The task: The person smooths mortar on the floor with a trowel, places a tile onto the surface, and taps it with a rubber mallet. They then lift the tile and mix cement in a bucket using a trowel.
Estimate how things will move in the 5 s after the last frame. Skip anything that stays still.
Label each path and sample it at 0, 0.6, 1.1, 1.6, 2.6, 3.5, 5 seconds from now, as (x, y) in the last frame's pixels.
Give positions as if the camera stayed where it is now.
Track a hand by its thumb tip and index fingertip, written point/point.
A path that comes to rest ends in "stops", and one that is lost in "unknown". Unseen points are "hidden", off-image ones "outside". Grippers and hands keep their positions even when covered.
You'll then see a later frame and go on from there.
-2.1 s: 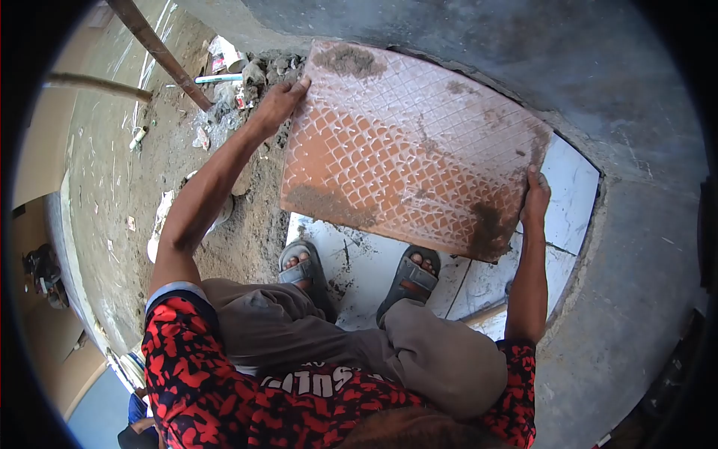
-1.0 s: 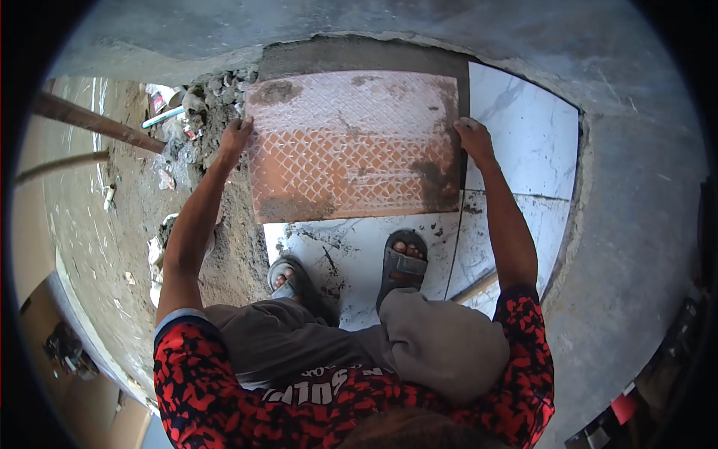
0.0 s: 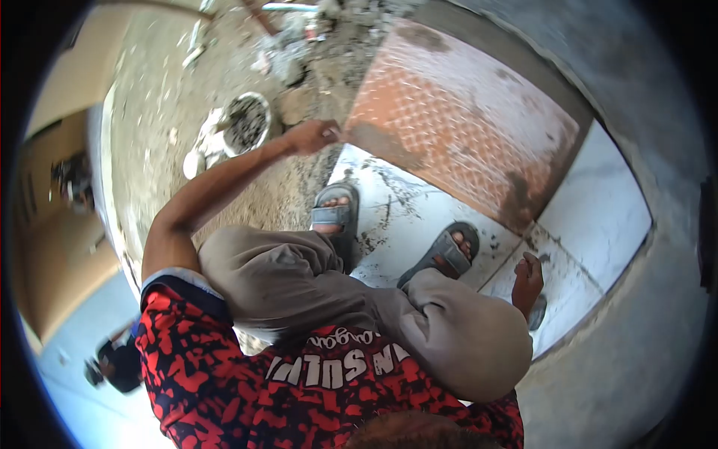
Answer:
trowel with wooden handle: (232, 119) (232, 119) (172, 133) (518, 203) (459, 400) outside hidden
gray cement bucket with wire handle: (433, 379) (433, 379) (433, 379) (433, 379) (433, 379) (489, 371) hidden
left hand: (337, 139)/(336, 134) (234, 138)/(212, 139) (164, 118)/(162, 110) (494, 290)/(521, 310) (440, 226)/(449, 237) (456, 178)/(474, 181) (386, 36)/(388, 27)
right hand: (523, 262)/(524, 257) (474, 233)/(484, 222) (546, 323)/(550, 317) (538, 296)/(493, 273) (435, 407)/(445, 409) (488, 442)/(491, 445) (590, 346)/(598, 348)

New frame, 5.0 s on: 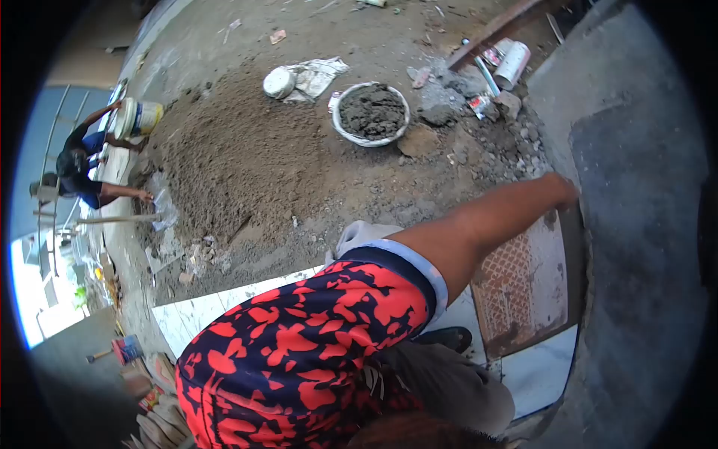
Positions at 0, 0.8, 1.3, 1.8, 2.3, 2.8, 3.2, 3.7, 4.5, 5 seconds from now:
trowel with wooden handle: hidden outside (479, 419) (481, 420) (489, 427) outside (477, 432) (497, 422) outside (492, 425)
left hand: (553, 211)/(555, 202) (571, 253)/(573, 242) (574, 312)/(577, 301) (477, 393)/(486, 386) stops
right hand: (503, 445)/(508, 448) outside (479, 424)/(471, 433) (480, 428)/(484, 425) (496, 423)/(498, 425) outside (482, 442)/(480, 444) (507, 422)/(503, 424) outside (502, 427)/(497, 429)

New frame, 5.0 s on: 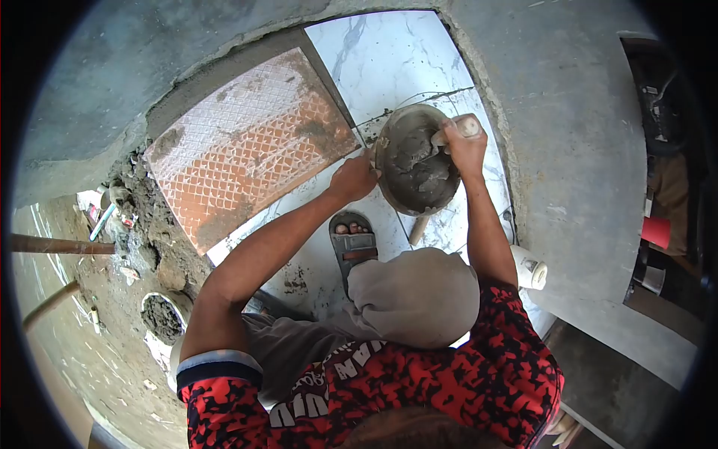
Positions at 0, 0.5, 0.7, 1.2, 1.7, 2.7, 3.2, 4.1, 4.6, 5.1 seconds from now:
trowel with wooden handle: (441, 138) (496, 165) (493, 194) (439, 157) (436, 151) (448, 175) (426, 175) (437, 164) (464, 162) (426, 177)
right hand: (444, 120)/(449, 126) (528, 143)/(531, 149) (527, 171)/(528, 179) (442, 133)/(448, 141) (432, 129)/(442, 133) (447, 187)/(449, 173) (436, 181)/(434, 178) (456, 170)/(452, 163) (518, 195)/(501, 173) (465, 186)/(445, 177)

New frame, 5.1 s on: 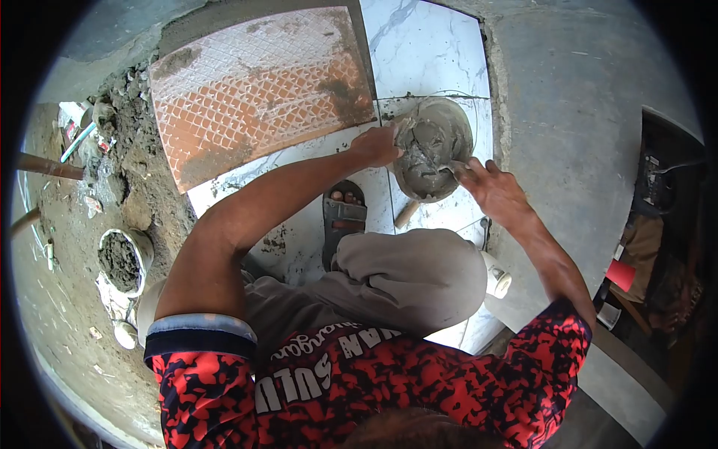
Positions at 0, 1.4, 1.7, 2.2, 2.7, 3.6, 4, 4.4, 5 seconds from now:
trowel with wooden handle: (448, 167) (458, 149) (480, 175) (451, 164) (474, 175) (463, 203) (478, 192) (452, 174) (470, 170)
right hand: (481, 186)/(466, 172) (488, 144)/(472, 138) (525, 168)/(501, 159) (478, 156)/(472, 156) (520, 173)/(508, 156) (501, 216)/(493, 197) (519, 190)/(501, 180) (475, 174)/(471, 173) (510, 171)/(501, 153)

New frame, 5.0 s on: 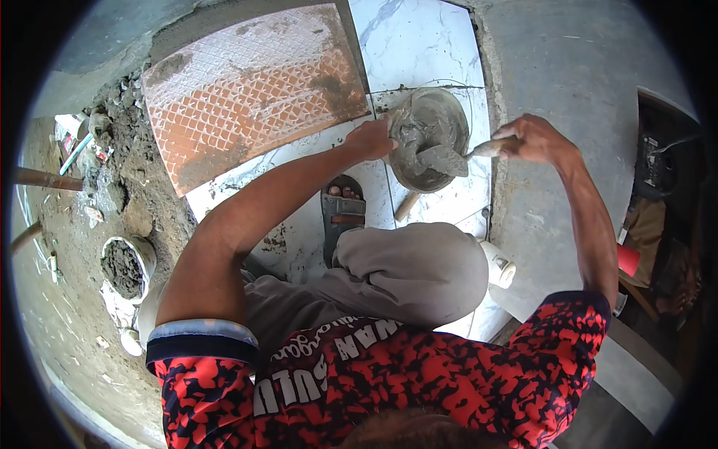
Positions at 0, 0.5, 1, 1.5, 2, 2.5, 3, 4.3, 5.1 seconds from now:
trowel with wooden handle: (466, 157) (445, 164) (447, 162) (477, 156) (441, 140) (464, 165) (447, 128) (457, 138) (478, 117)
left hand: (395, 145)/(384, 120) (392, 139)/(388, 129) (397, 141)/(386, 133) (394, 142)/(382, 128) (395, 140)/(385, 135) (396, 142)/(385, 123) (391, 138)/(382, 131) (393, 140)/(384, 123) (389, 140)/(382, 128)
right hand: (507, 156)/(497, 139) (458, 172)/(459, 160) (470, 171)/(473, 156) (514, 182)/(509, 161) (469, 150)/(470, 146) (487, 188)/(490, 171) (468, 141)/(473, 135) (469, 150)/(474, 149) (502, 143)/(500, 130)

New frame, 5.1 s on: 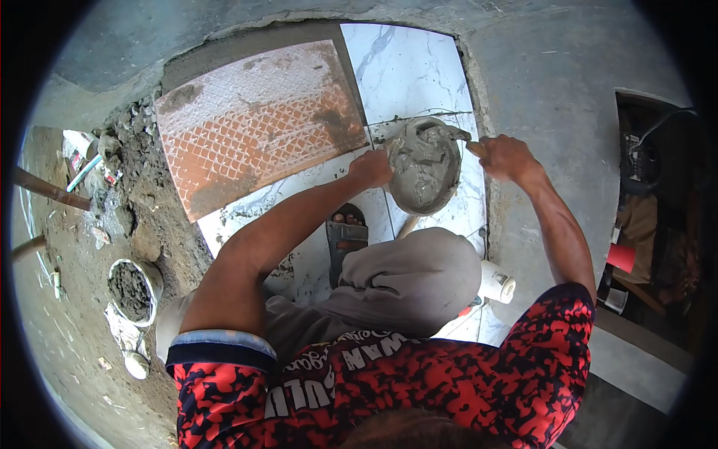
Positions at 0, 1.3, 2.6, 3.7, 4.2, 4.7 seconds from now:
trowel with wooden handle: (466, 140) (454, 145) (443, 139) (434, 156) (445, 185) (465, 197)
right hand: (489, 162)/(487, 150) (472, 161)/(473, 158) (470, 150)/(460, 138) (461, 158)/(436, 149) (465, 218)/(454, 189) (484, 211)/(477, 205)

